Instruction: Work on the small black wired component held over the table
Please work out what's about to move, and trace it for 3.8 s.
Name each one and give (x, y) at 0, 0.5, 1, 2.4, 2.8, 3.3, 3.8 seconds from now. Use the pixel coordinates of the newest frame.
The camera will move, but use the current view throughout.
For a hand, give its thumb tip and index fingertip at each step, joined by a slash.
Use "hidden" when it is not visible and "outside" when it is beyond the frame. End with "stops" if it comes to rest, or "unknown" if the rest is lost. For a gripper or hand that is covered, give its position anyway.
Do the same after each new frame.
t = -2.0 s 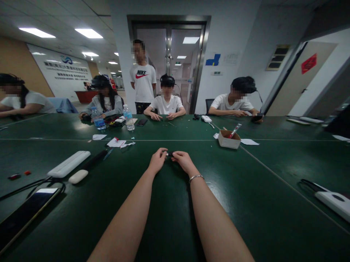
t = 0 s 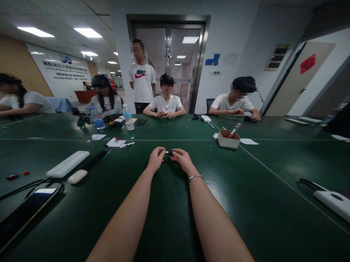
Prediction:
left hand: (165, 151)/(166, 150) (165, 150)/(163, 157) stops

